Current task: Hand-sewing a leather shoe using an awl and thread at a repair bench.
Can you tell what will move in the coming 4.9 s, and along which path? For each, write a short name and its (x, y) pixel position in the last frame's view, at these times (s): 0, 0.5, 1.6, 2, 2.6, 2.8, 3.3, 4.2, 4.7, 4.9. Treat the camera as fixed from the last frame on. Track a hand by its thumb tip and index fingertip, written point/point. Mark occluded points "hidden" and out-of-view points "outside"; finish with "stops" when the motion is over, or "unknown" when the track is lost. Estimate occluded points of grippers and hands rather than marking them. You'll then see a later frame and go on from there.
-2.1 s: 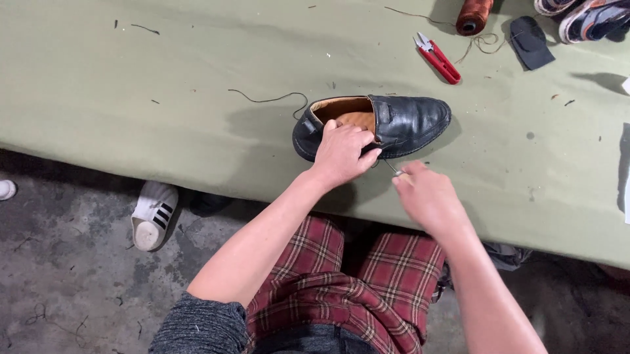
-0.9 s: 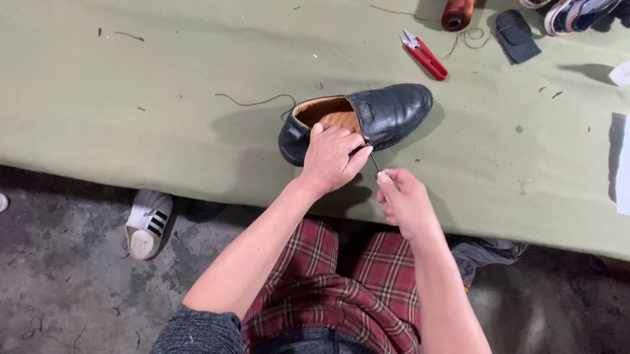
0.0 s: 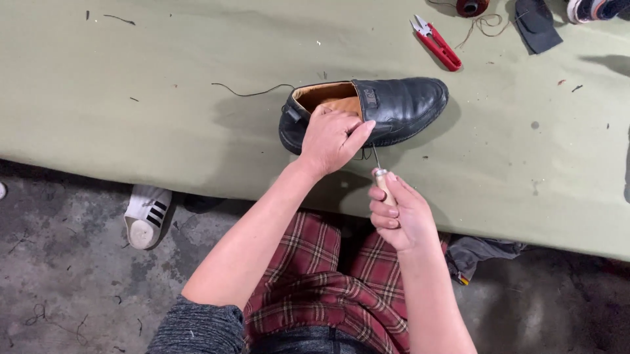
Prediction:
black leather loafer: (366, 114) (366, 109) (381, 116) (377, 119) (374, 104) (374, 103) (373, 123) (383, 101) (395, 101) (382, 112)
wooden-handled awl: (381, 178) (379, 174) (395, 180) (386, 185) (382, 168) (383, 166) (389, 185) (390, 180) (394, 188) (391, 191)
left hand: (373, 129)/(353, 145) (373, 126)/(335, 120) (393, 141)/(374, 145) (380, 149)/(367, 141) (361, 128)/(359, 100) (362, 121)/(361, 100) (359, 146)/(361, 140) (369, 135)/(375, 140) (384, 164)/(387, 157) (370, 158)/(366, 165)
right hand: (388, 175)/(376, 171) (375, 185)/(382, 173) (390, 187)/(398, 176) (391, 185)/(384, 174) (388, 167)/(379, 155) (388, 165)/(381, 153) (388, 194)/(387, 180) (391, 185)/(384, 174) (394, 194)/(391, 180) (391, 198)/(388, 181)

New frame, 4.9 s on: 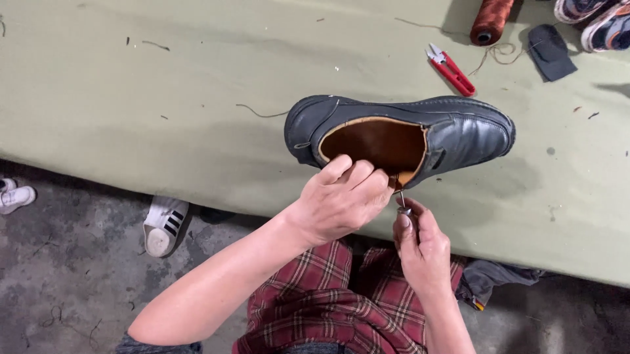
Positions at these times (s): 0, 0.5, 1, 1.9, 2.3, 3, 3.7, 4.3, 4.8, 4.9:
black leather loafer: (399, 138) (383, 154) (373, 159) (378, 159) (379, 159) (377, 161) (375, 156) (376, 158) (370, 152) (370, 150)
wooden-handled awl: (405, 211) (387, 219) (381, 223) (381, 223) (386, 221) (387, 222) (392, 214) (399, 212) (389, 211) (387, 210)
left hand: (386, 181)/(382, 187) (366, 181)/(370, 188) (356, 189)/(360, 188) (349, 183)/(349, 185) (350, 181)/(347, 178) (355, 189)/(346, 191) (356, 171)/(355, 178) (363, 177)/(364, 177) (364, 156)/(361, 156) (359, 150)/(360, 153)
right hand: (405, 218)/(402, 201) (389, 219)/(378, 215) (383, 222)/(374, 219) (383, 222)/(374, 225) (386, 224)/(384, 217) (383, 229)/(389, 220) (386, 226)/(393, 210) (394, 223)/(398, 207) (385, 219)/(392, 203) (384, 220)/(391, 204)

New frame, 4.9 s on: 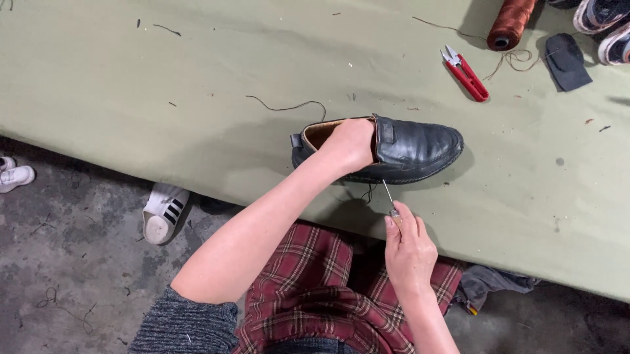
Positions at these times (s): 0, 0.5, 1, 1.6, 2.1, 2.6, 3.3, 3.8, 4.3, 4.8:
black leather loafer: (380, 149) (381, 146) (382, 143) (381, 153) (382, 151) (422, 148) (446, 158) (446, 182) (474, 174) (398, 137)
wooden-handled awl: (394, 211) (393, 209) (393, 204) (394, 215) (406, 209) (429, 217) hidden hidden hidden (410, 190)
left hand: (369, 149)/(369, 152) (362, 146)/(360, 148) (365, 137)/(362, 142) (367, 157)/(367, 153) (331, 127)/(331, 130) (358, 126)/(376, 180) (392, 133)/(412, 182) (360, 141)/(376, 177) (412, 139)/(409, 204) (367, 112)/(362, 119)
right hand: (390, 221)/(398, 205) (388, 219)/(395, 205) (389, 213)/(395, 198) (388, 223)/(396, 210) (404, 219)/(411, 202) (421, 222)/(433, 215) (442, 222)/(442, 235) (432, 239)/(446, 257) (439, 219)/(449, 242) (406, 200)/(415, 195)

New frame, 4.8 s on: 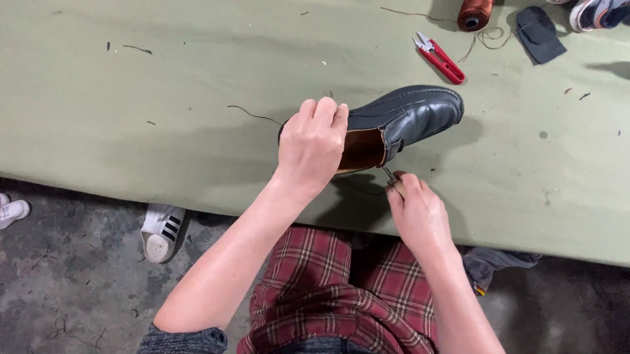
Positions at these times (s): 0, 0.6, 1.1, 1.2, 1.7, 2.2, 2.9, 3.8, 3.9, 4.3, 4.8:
black leather loafer: (372, 130) (366, 132) (364, 142) (364, 141) (379, 133) (378, 137) (379, 139) (381, 131) (381, 134) (381, 129) (376, 125)
black sewing thread: (254, 115) (254, 115) (254, 115) (254, 115) (254, 115) (253, 119) (253, 121) (255, 118) (255, 119) (365, 190) (357, 187)
left hand: (337, 109)/(334, 117) (313, 142)/(324, 125) (314, 169)/(326, 156) (333, 183)/(338, 177) (342, 166)/(344, 172) (339, 164)/(342, 172) (337, 166)/(344, 171) (355, 149)/(358, 156) (355, 145)/(352, 141) (354, 144)/(352, 149) (359, 138)/(362, 137)
right hand: (392, 191)/(401, 185) (385, 192)/(393, 183) (386, 191)/(398, 187) (386, 191)/(398, 187) (388, 193)/(399, 189) (388, 195)/(401, 198) (390, 196)/(403, 200) (392, 193)/(401, 184) (392, 194)/(401, 185) (391, 193)/(399, 182) (386, 192)/(394, 179)

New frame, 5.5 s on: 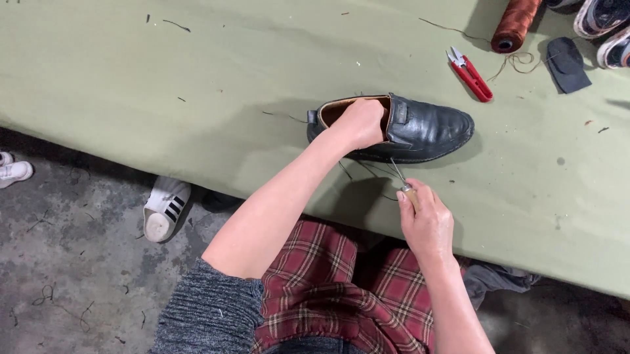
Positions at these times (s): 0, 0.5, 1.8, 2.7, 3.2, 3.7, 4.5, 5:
black leather loafer: (392, 129) (392, 129) (390, 130) (390, 130) (390, 130) (390, 130) (395, 105) (396, 116)
wooden-handled awl: (408, 189) (406, 189) (394, 178) (384, 198) (385, 197) (395, 190) (409, 150) (404, 173)
black sewing thread: (372, 175) (363, 190) (373, 193) (367, 177) (353, 201) (336, 216) (351, 187) (292, 178)
left hand: (379, 130)/(376, 132) (383, 127)/(377, 129) (391, 158)/(389, 165) (365, 183)/(367, 177) (333, 233)/(337, 229) (308, 188)/(310, 169) (320, 145)/(315, 144) (221, 258)/(218, 242)
right hand: (399, 194)/(408, 187) (399, 194)/(407, 187) (397, 183)/(394, 172) (386, 200)/(383, 190) (388, 198)/(387, 189) (396, 193)/(397, 183) (411, 149)/(407, 143) (405, 171)/(401, 162)

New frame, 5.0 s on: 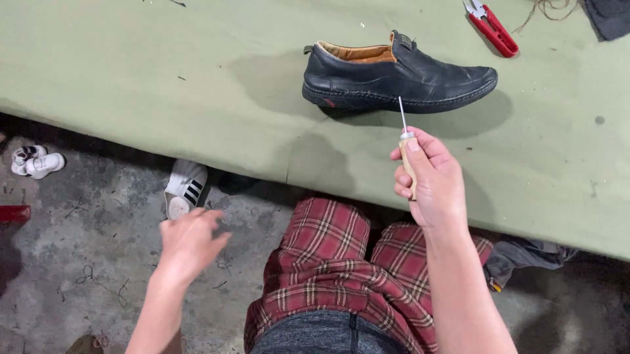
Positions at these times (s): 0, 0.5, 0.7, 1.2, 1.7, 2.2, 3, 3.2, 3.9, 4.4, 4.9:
black leather loafer: (397, 79) (393, 104) (401, 100) (425, 71) (437, 61) (415, 85) (424, 88) (420, 91) (406, 87) (387, 83) (380, 84)
wooden-handled awl: (408, 143) (406, 169) (426, 160) (497, 106) (495, 118) (481, 120) (483, 119) (480, 121) (461, 124) (400, 147) (401, 152)
black sewing thread: (293, 155) (345, 167) (345, 167) (345, 167) (345, 167) (345, 167) (352, 181) (351, 185) (422, 123) (374, 164) (386, 151)
left hand: (227, 237)/(224, 221) (348, 83)/(360, 54) (347, 84)/(366, 69) (373, 81)/(374, 84) (396, 84)/(408, 51) (381, 106)/(375, 100) (415, 102)/(421, 110) (412, 101)/(415, 111) (406, 81)/(410, 84) (374, 77)/(376, 84) (370, 109)/(374, 106)
right hand: (408, 140)/(405, 130) (403, 181)/(408, 160) (417, 164)/(423, 154) (492, 112)/(495, 100) (480, 124)/(487, 116) (473, 127)/(479, 115) (475, 127)/(480, 117) (472, 129)/(477, 119) (455, 131)/(462, 122) (399, 152)/(401, 144) (402, 156)/(403, 148)

